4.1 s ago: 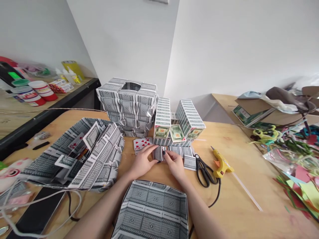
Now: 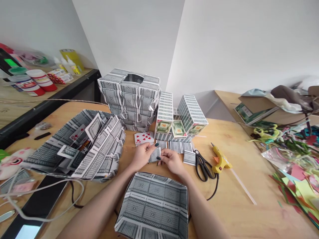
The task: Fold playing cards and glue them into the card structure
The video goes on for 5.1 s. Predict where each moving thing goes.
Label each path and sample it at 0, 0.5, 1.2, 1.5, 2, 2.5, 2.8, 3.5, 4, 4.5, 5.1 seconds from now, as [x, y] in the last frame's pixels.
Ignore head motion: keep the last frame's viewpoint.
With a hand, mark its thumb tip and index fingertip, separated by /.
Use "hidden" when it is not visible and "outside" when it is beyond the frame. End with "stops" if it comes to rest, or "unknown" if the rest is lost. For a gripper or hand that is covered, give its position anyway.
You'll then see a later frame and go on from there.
folded grey-backed playing card piece: [156, 154] [161, 147] [161, 145] stops
red hearts playing cards, seven on top: [144, 137] [144, 137] [144, 137] [144, 137] [144, 137] [150, 141] [149, 141] [148, 142] [149, 143] [149, 149] [148, 161]
left hand: [156, 145]/[149, 153] [147, 142]/[148, 143] [147, 144]/[152, 139] [145, 143]/[149, 136] [152, 150]/[157, 152] [152, 146]/[153, 138] [151, 145]/[152, 137] [150, 146]/[145, 138] [152, 147]/[145, 139] [146, 143]/[148, 139] [151, 145]/[150, 148]
right hand: [159, 157]/[160, 159] [164, 149]/[165, 149] [162, 150]/[163, 145] [164, 149]/[162, 148] [168, 146]/[160, 150] [162, 150]/[159, 147] [162, 151]/[159, 149] [161, 151]/[159, 151] [162, 151]/[159, 148] [160, 153]/[159, 147] [158, 155]/[157, 148]

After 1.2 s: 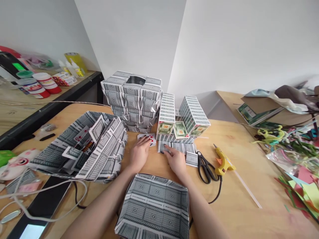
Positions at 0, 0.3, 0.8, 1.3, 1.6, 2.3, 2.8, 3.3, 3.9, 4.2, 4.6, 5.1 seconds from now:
red hearts playing cards, seven on top: [148, 139] [148, 139] [148, 139] [152, 142] [151, 143] [150, 143] [151, 144] [151, 150] [150, 162] [150, 164] [152, 162] [163, 145]
left hand: [149, 145]/[153, 141] [147, 144]/[151, 137] [154, 152]/[159, 153] [154, 147]/[154, 139] [153, 146]/[153, 139] [151, 147]/[147, 139] [153, 148]/[147, 141] [148, 144]/[149, 140] [153, 147]/[152, 150] [154, 147]/[152, 152] [148, 143]/[149, 149] [153, 147]/[153, 139]
right hand: [164, 151]/[164, 146] [166, 150]/[164, 149] [170, 147]/[161, 151] [164, 151]/[161, 148] [164, 152]/[160, 150] [163, 152]/[160, 152] [163, 153]/[160, 150] [162, 154]/[161, 148] [160, 156]/[159, 150] [155, 166]/[156, 153] [158, 161]/[157, 162] [169, 147]/[170, 146]

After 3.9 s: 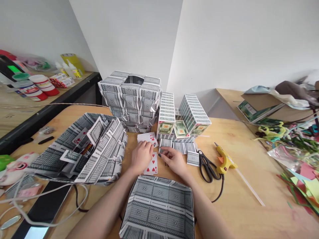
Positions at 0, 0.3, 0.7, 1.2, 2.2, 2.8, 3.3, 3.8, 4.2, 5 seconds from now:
red hearts playing cards, seven on top: [152, 163] [151, 165] [153, 162] [164, 145] [164, 146] [162, 150] stops
left hand: [154, 147]/[152, 150] [155, 148]/[153, 152] [148, 143]/[150, 150] [153, 147]/[154, 139] [144, 141]/[146, 139] [153, 148]/[150, 155] [156, 148]/[153, 154] [156, 147]/[156, 152] [156, 147]/[151, 154] [156, 148]/[153, 154]
right hand: [161, 156]/[160, 150] [157, 167]/[157, 153] [159, 161]/[159, 162] [170, 147]/[171, 146] [170, 147]/[170, 150] [167, 150]/[169, 151] [167, 150]/[165, 150] [166, 150]/[164, 150] [166, 150]/[164, 151] [166, 150]/[166, 153]

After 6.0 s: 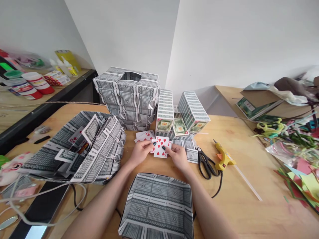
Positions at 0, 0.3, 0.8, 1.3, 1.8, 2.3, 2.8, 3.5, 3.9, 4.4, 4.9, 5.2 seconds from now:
left hand: [154, 145]/[152, 151] [153, 144]/[156, 142] [156, 147]/[159, 144] [158, 148]/[160, 145] [159, 148]/[160, 146] [159, 148]/[159, 148] [156, 144]/[155, 150] [156, 144]/[154, 153] [158, 147]/[157, 151] [155, 145]/[154, 149] [160, 150]/[158, 155] [161, 151]/[159, 156]
right hand: [165, 148]/[165, 152] [166, 147]/[166, 151] [167, 148]/[168, 152] [166, 148]/[165, 151] [165, 149]/[164, 151] [165, 150]/[164, 151] [161, 153]/[163, 155] [165, 148]/[163, 149] [165, 148]/[165, 151] [166, 148]/[162, 145] [165, 149]/[163, 148] [165, 148]/[164, 151]

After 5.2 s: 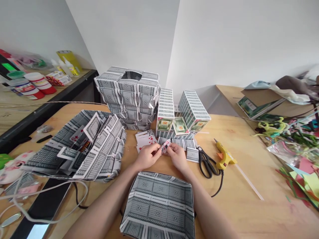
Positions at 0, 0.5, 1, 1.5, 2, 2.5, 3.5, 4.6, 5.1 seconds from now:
left hand: [161, 150]/[159, 155] [160, 151]/[159, 156] [158, 146]/[155, 150] [159, 147]/[156, 151] [159, 146]/[156, 150] [161, 149]/[157, 154] [162, 149]/[158, 154] [158, 146]/[160, 138] [158, 145]/[160, 138]

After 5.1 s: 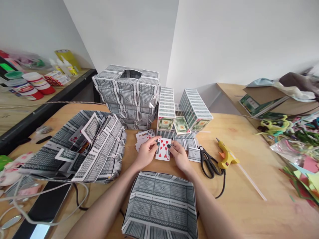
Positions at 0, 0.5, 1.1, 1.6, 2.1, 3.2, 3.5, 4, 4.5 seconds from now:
red hearts playing cards, seven on top: [163, 149] [163, 150] [163, 150] [164, 152] [165, 153] [161, 158] [160, 157] stops
left hand: [159, 145]/[161, 137] [159, 146]/[162, 138] [159, 145]/[161, 143] [159, 145]/[160, 146] [159, 146]/[160, 147] [158, 149]/[163, 149] [161, 148]/[161, 146] [159, 147]/[160, 149] [158, 146]/[158, 150]
right hand: [168, 146]/[166, 144] [168, 146]/[166, 144] [169, 145]/[166, 146] [170, 145]/[166, 144] [170, 147]/[166, 145] [167, 148]/[169, 153] [167, 148]/[168, 152] [164, 150]/[164, 152] [165, 152]/[162, 150]

